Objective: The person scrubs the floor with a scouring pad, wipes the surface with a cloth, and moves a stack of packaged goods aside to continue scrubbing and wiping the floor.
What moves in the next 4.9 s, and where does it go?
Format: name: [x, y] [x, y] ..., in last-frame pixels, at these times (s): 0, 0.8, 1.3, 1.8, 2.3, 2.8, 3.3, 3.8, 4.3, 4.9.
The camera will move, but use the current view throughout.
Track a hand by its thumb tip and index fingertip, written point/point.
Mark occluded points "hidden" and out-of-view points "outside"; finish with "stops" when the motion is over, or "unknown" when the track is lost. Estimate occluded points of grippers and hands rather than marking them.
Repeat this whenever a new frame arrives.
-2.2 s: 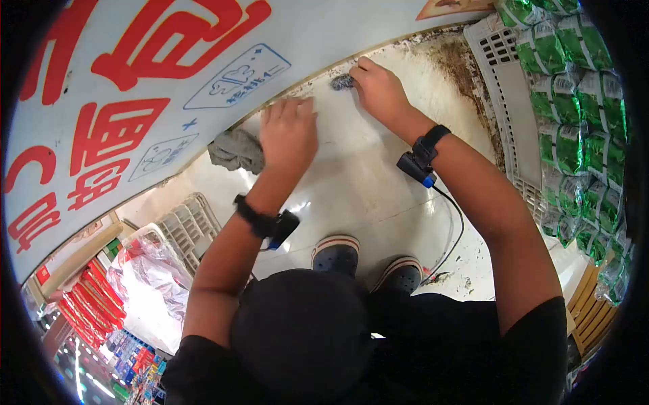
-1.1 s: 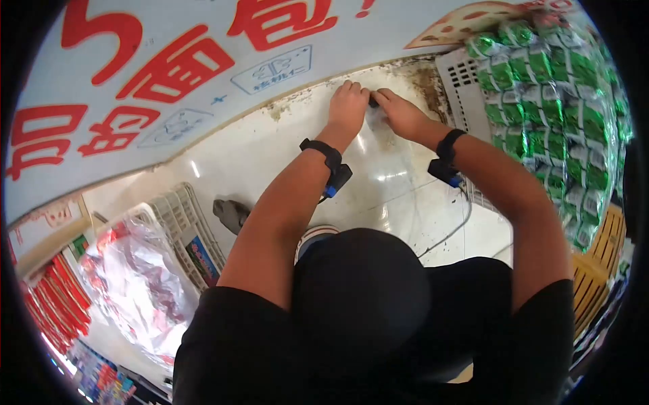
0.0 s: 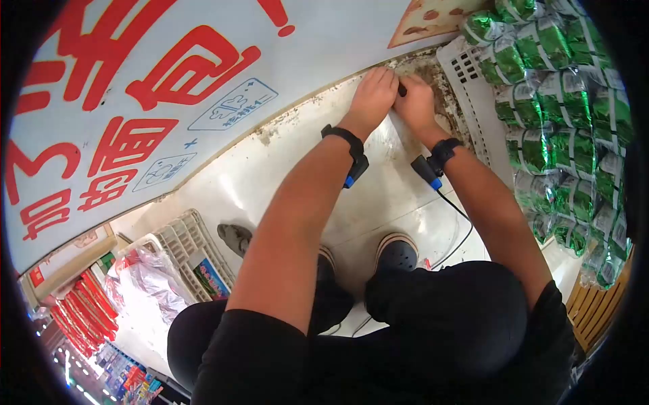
steel wool scouring pad: [401, 89] [287, 159] [281, 146] [261, 136] [262, 136] [319, 104] [279, 180] [355, 207] [393, 207] [372, 190]
grey cleaning cloth: [236, 238] [236, 238] [236, 238] [236, 238] [236, 238] [236, 238] [236, 238] [280, 229] [228, 166] [262, 138]
left hand: [389, 89]/[394, 76] [281, 175]/[285, 157] [276, 157]/[278, 146] [260, 146]/[260, 137] [264, 154]/[265, 144] [314, 122]/[316, 108] [284, 196]/[282, 192] [255, 250]/[258, 229] [241, 173]/[217, 164] [283, 149]/[273, 129]
right hand: [394, 87]/[397, 83] [295, 159]/[293, 158] [296, 148]/[291, 146] [276, 138]/[267, 132] [275, 141]/[263, 134] [332, 105]/[318, 97] [290, 185]/[283, 181] [373, 196]/[370, 192] [402, 218]/[394, 200] [379, 199]/[372, 185]

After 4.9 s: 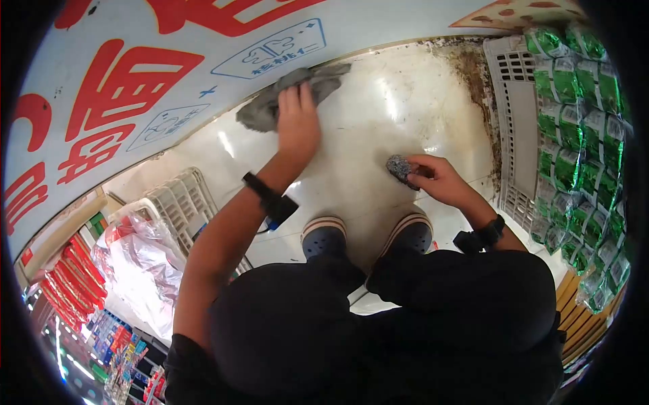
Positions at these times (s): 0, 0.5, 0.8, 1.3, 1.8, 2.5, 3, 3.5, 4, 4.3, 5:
steel wool scouring pad: [402, 168] [422, 169] [430, 190] [426, 206] [417, 208] [433, 235] [429, 325] [428, 382] [413, 339] [425, 331] [403, 336]
grey cleaning cloth: [289, 93] [406, 65] [401, 152] [365, 164] [350, 170] [439, 255] [324, 368] [236, 377] outside outside outside
left hand: [310, 109]/[302, 85] [422, 91]/[438, 76] [366, 180]/[382, 168] [307, 199]/[330, 188] [298, 200]/[313, 191] [330, 234]/[343, 212] [253, 332]/[241, 303] [202, 352]/[181, 325] outside outside [339, 395]/[329, 388]
right hand: [408, 179]/[402, 162] [432, 177]/[428, 161] [453, 195]/[449, 181] [451, 209]/[458, 188] [438, 214]/[450, 189] [465, 265]/[466, 259] [465, 372]/[469, 367] outside/[442, 398] [431, 372]/[432, 364] [435, 359]/[432, 354] [408, 373]/[409, 370]

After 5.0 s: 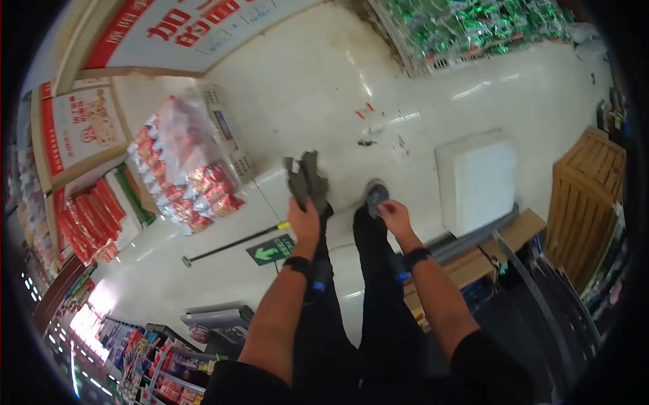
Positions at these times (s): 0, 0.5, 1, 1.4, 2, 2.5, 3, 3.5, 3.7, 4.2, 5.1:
steel wool scouring pad: [376, 205] [367, 169] stops
grey cleaning cloth: [306, 180] [304, 200] [337, 222] [359, 224] [337, 219] [361, 207] [379, 218] [386, 211] [389, 221] [383, 223] [380, 187]
left hand: [308, 200]/[300, 200] [296, 214]/[287, 207] [335, 237]/[332, 228] [336, 234]/[332, 226] [297, 234]/[287, 223] [321, 225]/[318, 210] [341, 234]/[340, 221] [347, 240]/[349, 229] [371, 257]/[376, 246] [396, 291]/[390, 251] [347, 205]/[327, 175]
right hand: [378, 209]/[378, 208] [358, 219]/[360, 213] [348, 234]/[344, 223] [386, 241]/[382, 227] [406, 245]/[403, 236] [413, 244]/[416, 236] [438, 240]/[440, 233] [435, 234]/[442, 218] [440, 229]/[447, 207] [380, 244]/[375, 229] [419, 217]/[417, 212]

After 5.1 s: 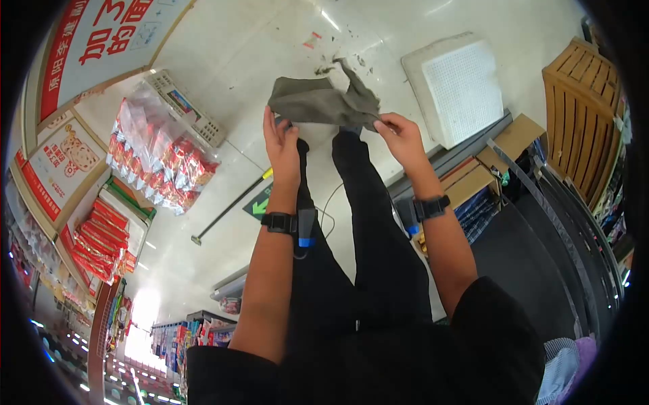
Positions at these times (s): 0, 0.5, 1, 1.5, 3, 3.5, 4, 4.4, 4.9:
grey cleaning cloth: [324, 102] [335, 110] [365, 92] [338, 119] [230, 94] [221, 49] [216, 30] [230, 33] [238, 34]
left hand: [295, 130]/[268, 107] [310, 119]/[299, 109] [316, 139]/[304, 112] [315, 139]/[302, 126] [199, 146]/[198, 145] [200, 91]/[198, 87] [206, 77]/[206, 72] [209, 59]/[206, 54] [240, 53]/[238, 39]
right hand: [378, 124]/[376, 120] [354, 135]/[351, 128] [380, 114]/[383, 114] [359, 137]/[357, 133] [289, 94]/[279, 71] [260, 11]/[256, 9] [265, 25]/[261, 24] [259, 13]/[257, 10] [252, 37]/[245, 28]

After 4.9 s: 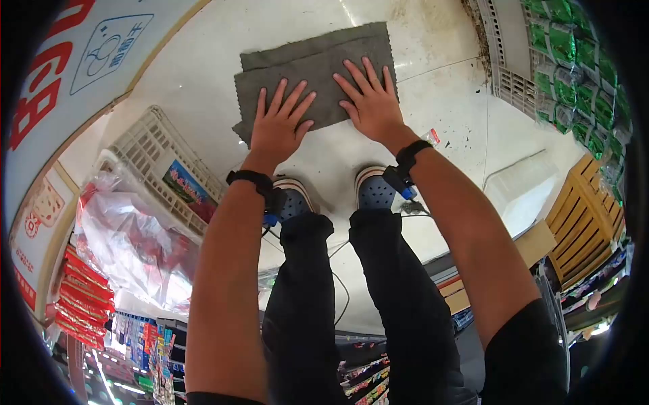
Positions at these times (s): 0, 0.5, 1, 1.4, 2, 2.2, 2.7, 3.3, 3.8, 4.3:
grey cleaning cloth: [316, 81] [263, 12] [341, 87] outside outside [328, 54] [340, 107] outside [204, 45] outside
left hand: [310, 121]/[314, 93] [288, 23]/outside [332, 123]/[335, 95] [337, 32]/[339, 3] [322, 22]/outside [320, 104]/[339, 76] [316, 132]/[340, 129] outside [201, 63]/[179, 52] outside
right hand: [343, 101]/[335, 76] outside [368, 106]/[365, 79] [357, 5]/outside [374, 3]/outside [380, 87]/[363, 63] [376, 162]/[358, 137] outside [216, 46]/[191, 44] outside

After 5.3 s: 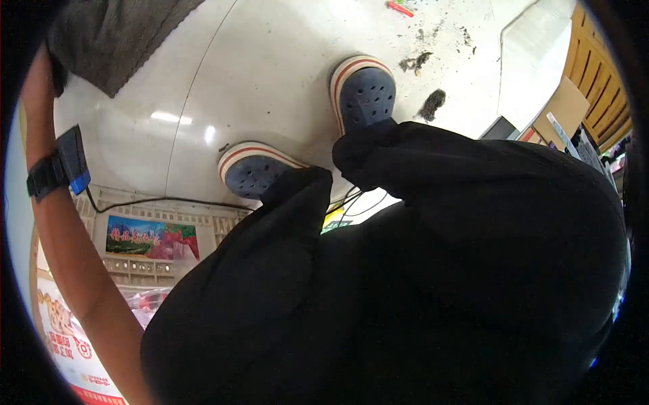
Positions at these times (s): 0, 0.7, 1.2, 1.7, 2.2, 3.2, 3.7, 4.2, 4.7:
steel wool scouring pad: [433, 103] [432, 98] [480, 74] hidden hidden hidden hidden hidden hidden
grey cleaning cloth: [117, 35] [55, 52] hidden hidden hidden hidden hidden hidden hidden
right hand: [437, 160]/[440, 142] [418, 109]/[431, 103] [478, 88]/[464, 57] outside unknown

